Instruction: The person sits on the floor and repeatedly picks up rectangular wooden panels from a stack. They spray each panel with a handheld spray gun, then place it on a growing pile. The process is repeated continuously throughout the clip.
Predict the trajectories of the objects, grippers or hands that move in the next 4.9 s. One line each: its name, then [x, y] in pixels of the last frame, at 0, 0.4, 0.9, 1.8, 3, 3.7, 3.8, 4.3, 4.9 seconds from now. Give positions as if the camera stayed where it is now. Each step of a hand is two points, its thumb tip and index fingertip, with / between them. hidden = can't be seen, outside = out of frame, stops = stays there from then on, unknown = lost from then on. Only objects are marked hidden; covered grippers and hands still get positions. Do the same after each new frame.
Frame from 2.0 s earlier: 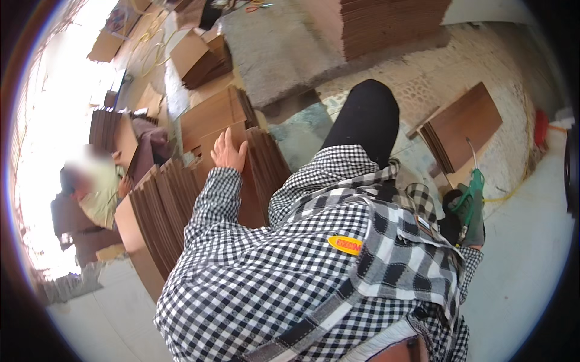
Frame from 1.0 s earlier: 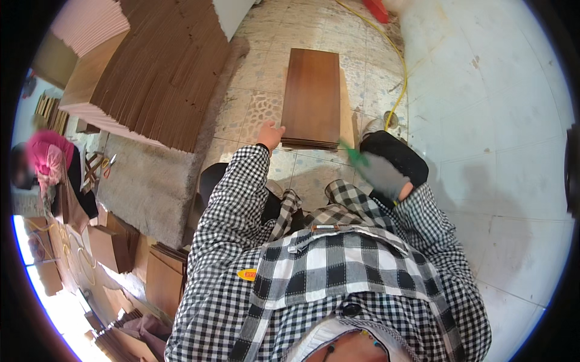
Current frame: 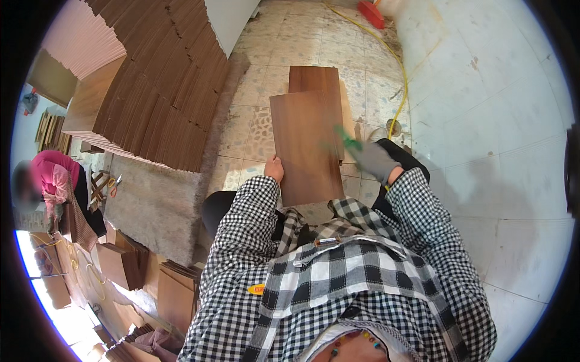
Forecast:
green air spray gun: [350, 143] [394, 143] [326, 144] [321, 192] [355, 155] [225, 278] [207, 256] [287, 159] [357, 156]
brown wooden panel: [305, 148] [291, 124] [235, 121] [225, 127] [210, 314] [221, 316] [222, 314] [226, 318] hidden
left hand: [277, 157]/[275, 155] [260, 136]/[264, 133] [248, 122]/[278, 123] [234, 129]/[268, 126] [197, 296]/[181, 298] [179, 321]/[177, 318] [178, 308]/[174, 305] [203, 291]/[191, 291] [283, 140]/[276, 139]
right hand: [340, 156]/[347, 163] [394, 157]/[388, 157] [324, 160]/[323, 144] [336, 196]/[332, 189] [363, 162]/[351, 166] [230, 284]/[250, 273] [212, 266]/[236, 260] [296, 162]/[282, 162] [352, 167]/[359, 173]

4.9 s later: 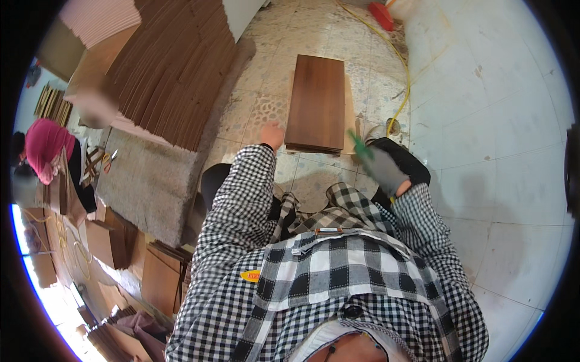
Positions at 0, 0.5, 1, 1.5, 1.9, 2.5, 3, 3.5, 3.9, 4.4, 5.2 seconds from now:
green air spray gun: [359, 146] [371, 136] [347, 142] [383, 144] [338, 119] [342, 118] [330, 96] [346, 144] [235, 158] [325, 129] [336, 177]
brown wooden panel: [317, 101] [321, 102] [304, 137] [276, 96] [237, 98] [247, 99] [236, 109] [122, 218] [158, 233] [178, 299] hidden
left hand: [283, 126]/[276, 125] [295, 136]/[281, 139] [274, 142]/[272, 144] [267, 109]/[281, 113] [253, 96]/[286, 103] [256, 105]/[294, 114] [249, 111]/[286, 113] [131, 214]/[147, 193] [140, 238]/[151, 246] [163, 314]/[173, 315] [186, 289]/[181, 291]
right hand: [354, 156]/[360, 164] [370, 140]/[371, 157] [347, 141]/[353, 152] [382, 157]/[375, 151] [333, 137]/[334, 124] [346, 135]/[350, 135] [336, 110]/[334, 119] [350, 149]/[344, 159] [248, 185]/[257, 182] [329, 152]/[319, 137] [340, 185]/[347, 182]

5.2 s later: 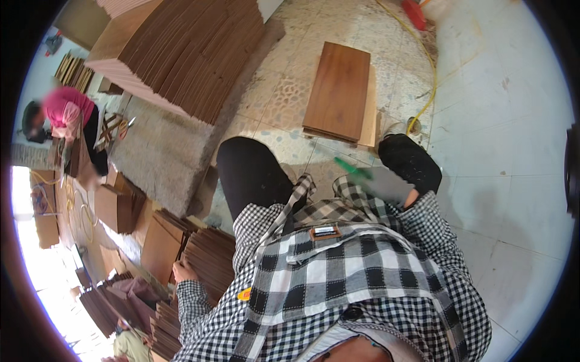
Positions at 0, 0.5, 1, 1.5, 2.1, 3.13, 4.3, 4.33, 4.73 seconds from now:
green air spray gun: [349, 168] [391, 148] [335, 119] [370, 109] [375, 152] [313, 128] [391, 130] [390, 129] [362, 153]
brown wooden panel: [338, 91] [338, 91] [341, 93] [321, 122] [263, 72] [250, 87] [209, 271] [209, 271] hidden
left hand: [185, 260]/[180, 262] [307, 115]/[294, 109] [314, 123]/[299, 121] [293, 124]/[291, 127] [274, 80]/[298, 86] [243, 91]/[287, 90] [173, 239]/[156, 241] [175, 237]/[159, 238] [176, 256]/[176, 260]
right hand: [353, 176]/[359, 175] [385, 158]/[388, 163] [340, 117]/[346, 117] [364, 109]/[370, 128] [374, 171]/[369, 150] [343, 121]/[337, 111] [392, 130]/[383, 135] [391, 131]/[382, 136] [367, 161]/[361, 162]

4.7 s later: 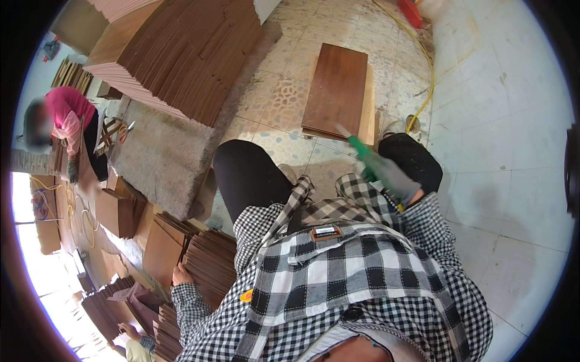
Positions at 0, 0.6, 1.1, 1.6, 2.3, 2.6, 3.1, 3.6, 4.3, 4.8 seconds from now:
green air spray gun: [362, 150] [383, 154] [362, 117] [349, 127] [340, 188] [333, 167] [382, 69] [328, 138] [378, 124] [385, 129]
brown wooden panel: [336, 90] [336, 90] [340, 93] [325, 116] [269, 69] [256, 74] [262, 70] [221, 83] [198, 286] hidden
left hand: [178, 259]/[178, 263] [307, 111]/[294, 108] [313, 123]/[301, 127] [295, 127]/[294, 131] [286, 78]/[311, 83] [269, 76]/[298, 83] [268, 74]/[302, 86] [224, 99]/[266, 93] [179, 310]/[194, 315] [178, 246]/[164, 248]
right hand: [368, 158]/[361, 160] [377, 170]/[386, 169] [353, 132]/[356, 127] [356, 129]/[363, 132] [348, 207]/[335, 173] [343, 166]/[340, 141] [368, 90]/[367, 92] [350, 143]/[337, 144] [378, 135]/[365, 133] [386, 133]/[373, 138]

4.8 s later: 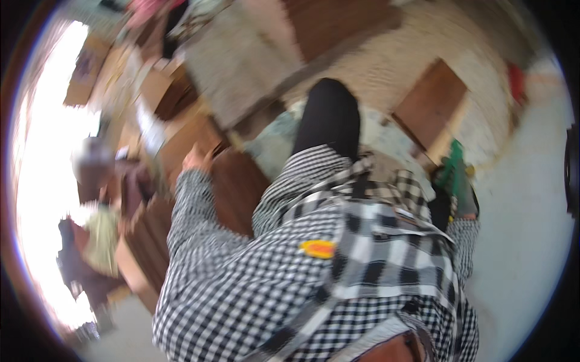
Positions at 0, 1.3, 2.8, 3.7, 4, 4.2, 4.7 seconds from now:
green air spray gun: [455, 158] [419, 149] [463, 114] [427, 88] [416, 155] [442, 163] [496, 91]
brown wooden panel: [431, 102] [431, 104] [394, 44] [400, 55] [384, 45] [376, 28] [399, 42]
left hand: [211, 155]/[194, 150] [395, 119]/[381, 109] [398, 55]/[419, 79] [392, 64]/[422, 95] [383, 53]/[414, 77] [375, 40]/[406, 60] [357, 22]/[364, 37]
right hand: [454, 161]/[441, 159] [429, 154]/[428, 160] [442, 138]/[444, 126] [459, 96]/[455, 93] [443, 155]/[430, 156] [454, 171]/[441, 175] [481, 109]/[467, 106]

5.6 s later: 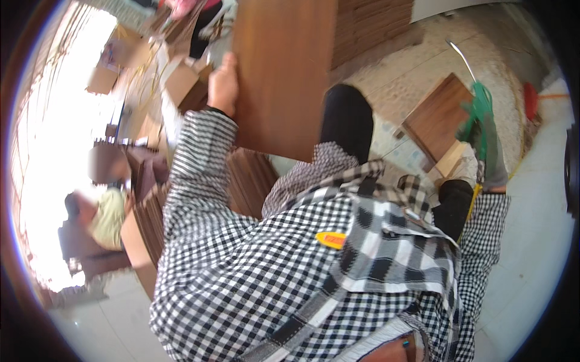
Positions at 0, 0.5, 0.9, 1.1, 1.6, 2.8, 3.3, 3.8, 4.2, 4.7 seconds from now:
green air spray gun: [480, 101] [473, 147] [473, 153] [426, 146] [402, 96] [460, 198] [484, 151] [493, 215] [457, 133] [442, 163]
brown wooden panel: [281, 68] [220, 208] [243, 196] [227, 205] hidden hidden hidden hidden hidden hidden
brown wooden panel: [441, 116] [441, 116] [441, 116] [441, 116] [441, 116] [457, 131] [423, 143] [428, 109] [401, 65] [411, 67]
left hand: [227, 57]/[236, 72] [190, 208]/[189, 212] [238, 154]/[223, 145] [224, 168]/[216, 162] [228, 172]/[216, 168] [421, 143]/[406, 131] [400, 125]/[394, 130] [404, 95]/[407, 96] [416, 72]/[437, 97] [418, 73]/[441, 104]
right hand: [486, 114]/[472, 98] [473, 155]/[461, 147] [473, 163]/[463, 153] [437, 157]/[418, 158] [402, 119]/[400, 138] [457, 199]/[456, 203] [476, 145]/[468, 163] [480, 224]/[472, 220] [443, 160]/[447, 143] [458, 178]/[455, 170]

